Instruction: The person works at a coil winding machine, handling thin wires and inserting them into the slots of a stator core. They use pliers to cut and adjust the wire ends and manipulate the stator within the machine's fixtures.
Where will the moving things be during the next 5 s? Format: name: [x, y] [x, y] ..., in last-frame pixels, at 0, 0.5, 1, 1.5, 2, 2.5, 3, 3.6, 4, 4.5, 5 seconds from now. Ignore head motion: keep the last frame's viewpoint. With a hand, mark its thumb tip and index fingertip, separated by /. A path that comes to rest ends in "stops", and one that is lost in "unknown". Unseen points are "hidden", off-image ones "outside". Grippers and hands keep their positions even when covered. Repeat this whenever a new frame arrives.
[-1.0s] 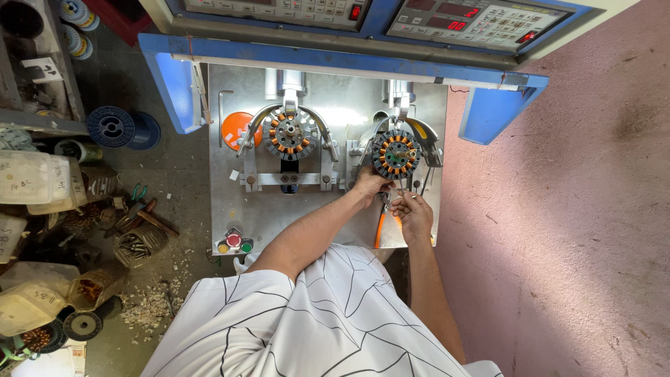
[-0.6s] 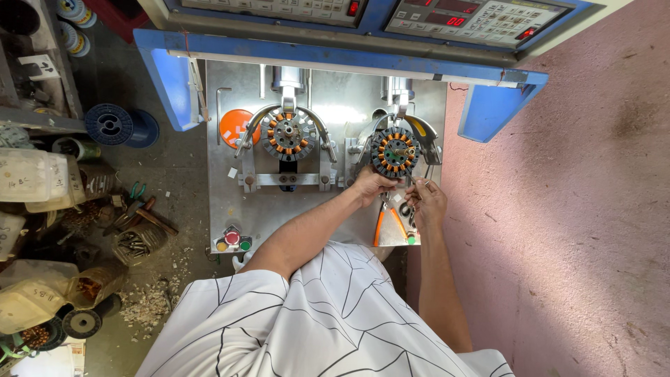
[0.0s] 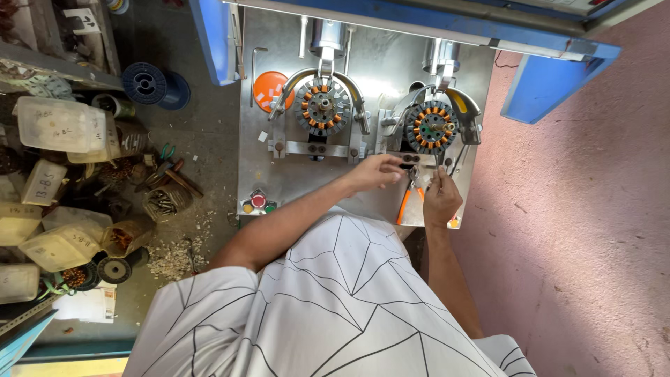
thin metal hex key: [439, 173] [365, 193] [362, 196] [362, 195] [362, 196] [370, 196] stops
left hand: [397, 176]/[399, 163] [310, 159]/[299, 129] [327, 147]/[315, 109] [328, 141]/[315, 102] [329, 132]/[317, 95] [330, 127]/[318, 89] [332, 125]/[316, 88] [271, 163]/[257, 147] [303, 48]/[289, 32] [336, 57]/[323, 56] [266, 114]/[258, 116]
right hand: [437, 174]/[437, 167] [373, 203]/[371, 199] [369, 203]/[370, 202] [370, 202]/[370, 200] [368, 202]/[370, 201] [385, 198]/[389, 193] [383, 192]/[387, 187] [372, 183]/[376, 175] [304, 129]/[341, 99] [303, 118]/[336, 95] [324, 130]/[346, 99]

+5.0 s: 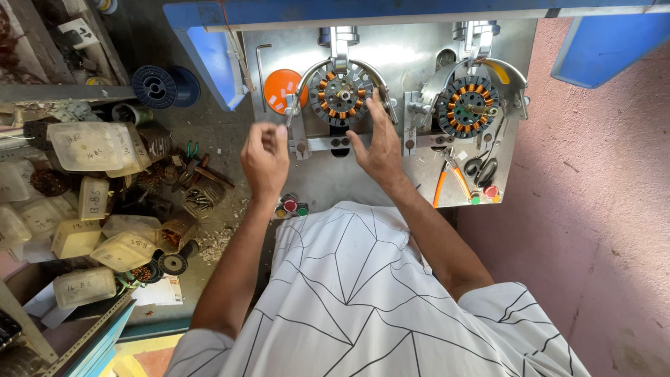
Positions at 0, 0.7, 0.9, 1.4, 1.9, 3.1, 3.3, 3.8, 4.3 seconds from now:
copper-wound stator with green center: [468, 107] [468, 107] [468, 107] [467, 105] [465, 102] [391, 198] [384, 190] [383, 180] [406, 175]
left hand: [284, 128]/[276, 129] [304, 217]/[293, 203] [305, 216]/[294, 203] [305, 216]/[293, 196] [311, 227]/[294, 213] [336, 154]/[316, 117] [344, 125]/[318, 76] [344, 125]/[315, 78] [328, 216]/[309, 202]
right hand: [347, 133]/[369, 100] [399, 182]/[413, 157] [418, 181]/[434, 159] [480, 118]/[501, 103] [480, 104]/[485, 106] [399, 207]/[403, 201] [389, 201]/[393, 196] [388, 190]/[393, 185] [410, 185]/[414, 180]

